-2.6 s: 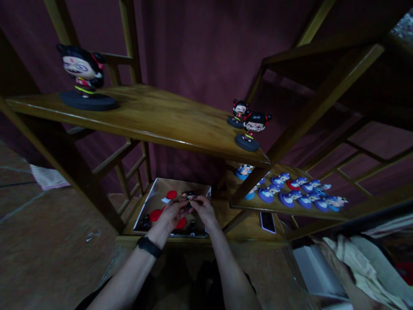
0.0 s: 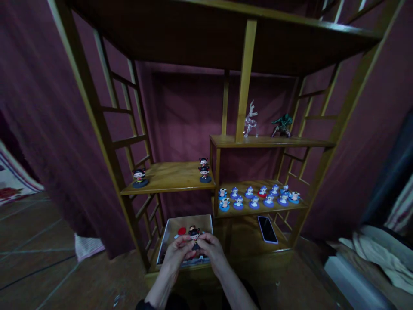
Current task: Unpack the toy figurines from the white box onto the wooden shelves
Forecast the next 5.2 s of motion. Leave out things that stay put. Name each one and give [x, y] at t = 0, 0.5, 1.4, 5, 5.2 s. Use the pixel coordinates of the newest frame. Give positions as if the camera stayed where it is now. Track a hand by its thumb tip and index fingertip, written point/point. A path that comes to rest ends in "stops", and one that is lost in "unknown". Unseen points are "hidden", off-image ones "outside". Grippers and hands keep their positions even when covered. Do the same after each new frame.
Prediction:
black-haired figurine on dark base: [195, 238] [190, 230] [170, 214] [150, 169] [150, 169]
left hand: [195, 242]/[192, 240] [191, 233]/[189, 227] [166, 219]/[165, 210] unknown
right hand: [199, 240]/[198, 244] [195, 230]/[193, 229] [165, 220]/[169, 212] [156, 172]/[153, 169] [155, 184]/[147, 177]

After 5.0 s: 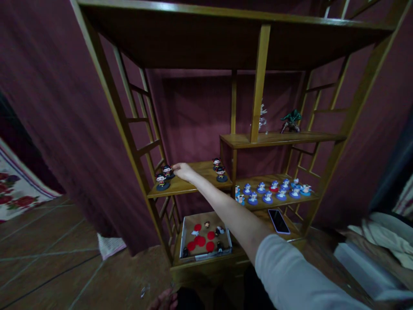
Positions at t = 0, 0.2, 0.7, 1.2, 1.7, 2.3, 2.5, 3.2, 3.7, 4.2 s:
small white and blue figurine: [195, 233] [195, 233] [195, 233] [197, 231] [204, 226] [217, 219] [215, 222] [215, 218] [214, 220] [211, 224]
red round base: [210, 246] [210, 246] [210, 246] [210, 246] [210, 246] [210, 246] [213, 245] [211, 223] [208, 224] [211, 232]
right hand: [175, 174]/[171, 171] [180, 186]/[172, 180] [219, 232]/[216, 232] [218, 224]/[215, 224] [220, 223]/[216, 220] [216, 220]/[215, 220] [216, 219]/[216, 219] [214, 220]/[215, 217] [214, 222]/[213, 218] [212, 227]/[210, 224]

